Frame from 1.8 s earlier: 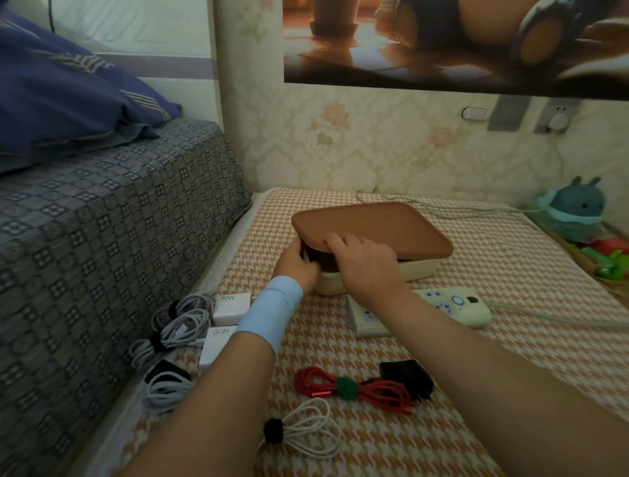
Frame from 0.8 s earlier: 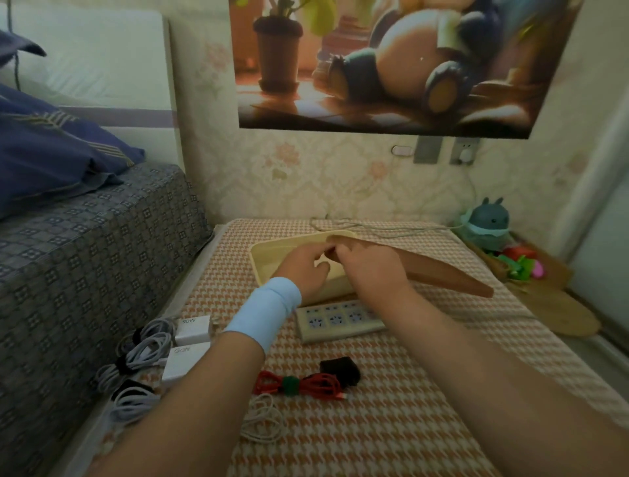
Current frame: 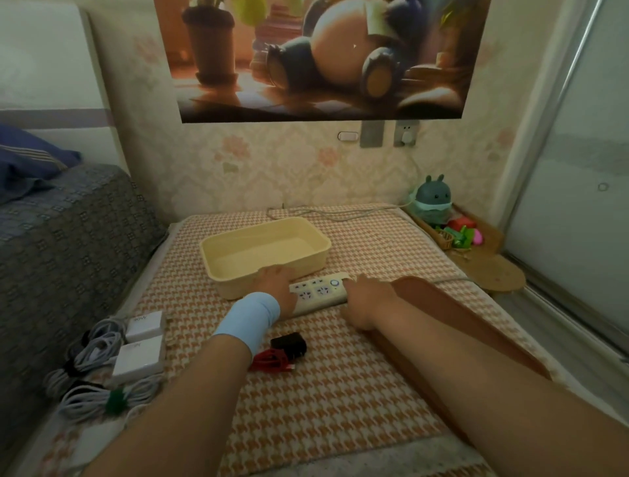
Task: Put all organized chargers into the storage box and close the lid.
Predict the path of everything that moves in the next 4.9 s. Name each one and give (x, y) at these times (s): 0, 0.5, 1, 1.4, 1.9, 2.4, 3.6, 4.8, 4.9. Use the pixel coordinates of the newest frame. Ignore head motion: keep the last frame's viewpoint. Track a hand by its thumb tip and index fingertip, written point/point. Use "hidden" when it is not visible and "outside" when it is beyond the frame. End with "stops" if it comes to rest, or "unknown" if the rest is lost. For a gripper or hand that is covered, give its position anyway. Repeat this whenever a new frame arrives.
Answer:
brown box lid: (450, 339) (439, 323) stops
cream plastic storage box: (265, 255) (268, 252) (301, 248) stops
black charger with red cable: (278, 354) (278, 354) (278, 354) (278, 354) (263, 356) (280, 268) hidden (301, 261) (301, 261)
small white charger with white cable: (113, 433) (113, 433) (113, 433) (113, 433) (113, 433) (113, 433) (113, 433) (228, 381) (228, 365)
left hand: (294, 292)/(291, 266) (271, 281)/(275, 265) (283, 271)/(297, 260) (258, 287)/(267, 271) (236, 371)/(241, 355) (250, 268)/(253, 261) (253, 266)/(255, 259) (209, 404)/(217, 368) (208, 384)/(215, 351)
right hand: (341, 306)/(346, 283) (319, 275)/(297, 248) (341, 270)/(329, 252) (295, 294)/(284, 289) (278, 364)/(271, 354) (289, 274)/(281, 261) (281, 256)/(266, 249) (253, 369)/(246, 361) (258, 351)/(249, 347)

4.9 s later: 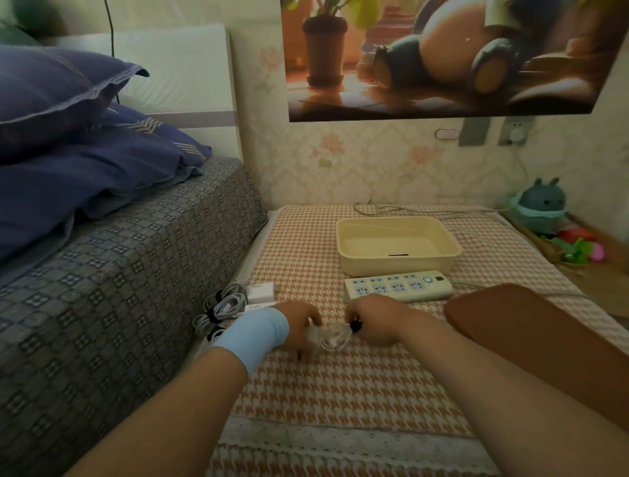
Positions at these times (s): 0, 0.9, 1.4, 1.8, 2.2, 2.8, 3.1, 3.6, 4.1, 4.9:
small white charger with white cable: (331, 335) (377, 232) (375, 244) stops
black charger with green-tied gray cable: (220, 337) (220, 337) (220, 337) (220, 337) (220, 337) (246, 348) (285, 337) (320, 325) (342, 268) (370, 240)
left hand: (318, 346)/(321, 321) (366, 244)/(366, 235) (363, 248)/(357, 248) (367, 246)/(364, 241) (313, 261)/(321, 252) (232, 352)/(238, 333) (278, 327)/(276, 326) (308, 319)/(306, 298) (328, 287)/(330, 252) (351, 244)/(358, 226)
right hand: (358, 328)/(349, 323) (395, 236)/(393, 229) (390, 242)/(385, 239) (389, 243)/(379, 241) (357, 248)/(342, 244) (264, 348)/(250, 335) (304, 325)/(294, 324) (335, 327)/(338, 318) (363, 268)/(352, 257) (391, 244)/(381, 237)

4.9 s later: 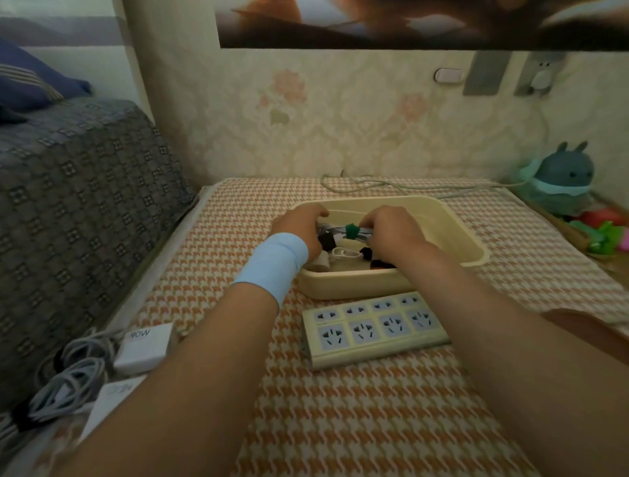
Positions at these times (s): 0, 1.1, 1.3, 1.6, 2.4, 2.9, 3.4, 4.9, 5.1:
large white GaN charger with cable: (86, 397) (86, 397) (89, 429) (88, 427) (239, 427) (367, 240) (397, 221) (380, 232) (394, 236)
left hand: (315, 242)/(326, 213) (85, 398)/(97, 368) (74, 436)/(82, 362) (44, 427)/(35, 403) (183, 438)/(209, 371) (311, 244)/(311, 218) (357, 215)/(369, 206) (353, 241)/(348, 222) (348, 221)/(344, 205)
right hand: (376, 240)/(361, 228) (142, 405)/(135, 366) outside/(114, 394) outside/(114, 391) (260, 473)/(257, 378) (381, 281)/(379, 218) (410, 237)/(409, 216) (389, 241)/(366, 228) (381, 232)/(353, 216)

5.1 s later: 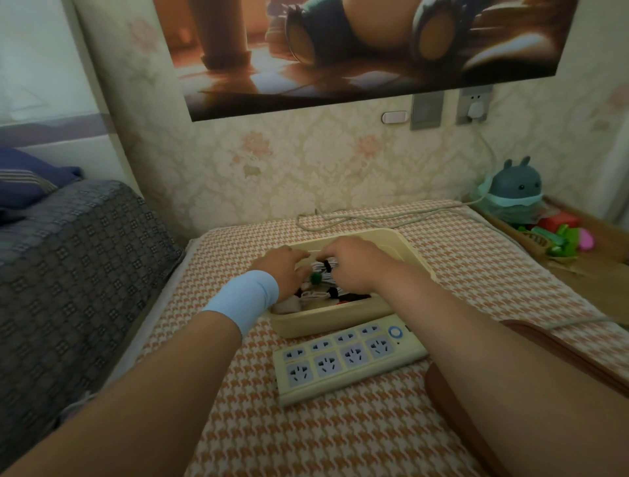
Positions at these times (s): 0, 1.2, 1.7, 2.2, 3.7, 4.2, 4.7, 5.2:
brown box lid: (541, 393) (541, 393) (541, 393) (541, 393) outside outside (435, 276) (349, 261)
white 90W charger with cable: (79, 405) (113, 454) (253, 333) (362, 273) (382, 307) (382, 307) hidden hidden
left hand: (309, 264)/(307, 249) (79, 456)/(96, 426) (223, 340)/(220, 315) (333, 281)/(331, 265) (481, 446)/(479, 393) (485, 401)/(508, 340) (328, 298)/(368, 284) (304, 307)/(305, 276)
right hand: (338, 271)/(314, 258) (138, 462)/(166, 416) (282, 351)/(275, 302) (393, 273)/(376, 255) outside/(513, 394) (571, 394)/(544, 367) (485, 318)/(455, 273) (405, 295)/(369, 255)

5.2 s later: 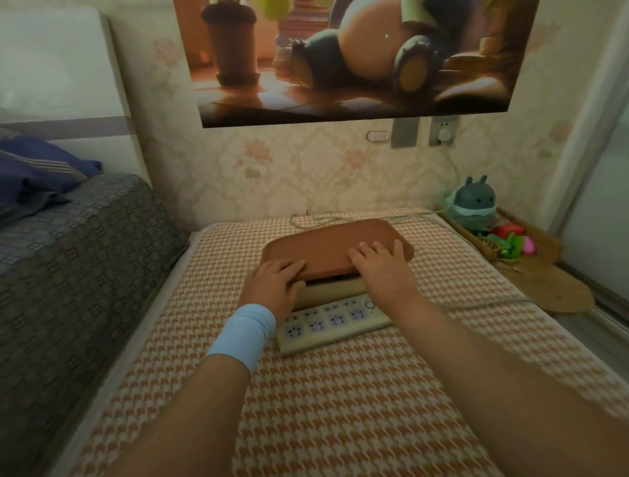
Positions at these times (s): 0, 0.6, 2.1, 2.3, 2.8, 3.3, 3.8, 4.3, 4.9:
brown box lid: (336, 248) (331, 255) (327, 254) (328, 253) (332, 251) (325, 252) (321, 251) (316, 252) (181, 283)
cream plastic storage box: (334, 273) (334, 273) (334, 273) (334, 273) (334, 273) (334, 273) (334, 273) (320, 275) (194, 306)
left hand: (300, 280)/(301, 258) (292, 279)/(288, 271) (297, 268)/(281, 262) (298, 272)/(293, 257) (315, 273)/(297, 232) (317, 270)/(287, 236) (309, 268)/(273, 250) (285, 271)/(260, 259) (200, 301)/(194, 287)
right hand: (377, 274)/(351, 243) (367, 270)/(364, 255) (370, 262)/(373, 249) (366, 263)/(370, 251) (358, 271)/(351, 222) (357, 272)/(348, 226) (360, 256)/(374, 250) (357, 261)/(382, 251) (236, 298)/(265, 272)

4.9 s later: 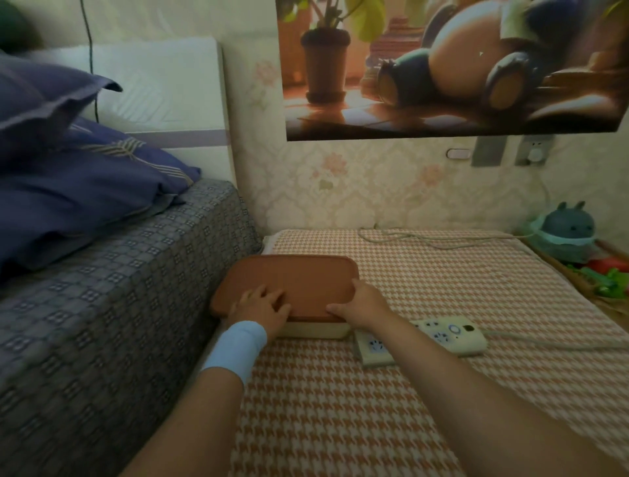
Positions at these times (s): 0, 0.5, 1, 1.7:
brown box lid: (288, 286) (270, 302) (274, 303) (267, 312)
cream plastic storage box: (291, 308) (271, 327) (277, 328) (269, 337)
left hand: (289, 303)/(281, 290) (280, 364)/(263, 326) (263, 334)/(272, 308) (272, 331)/(261, 309)
right hand: (323, 306)/(347, 283) (329, 329)/(338, 301) (344, 315)/(343, 297) (311, 324)/(333, 299)

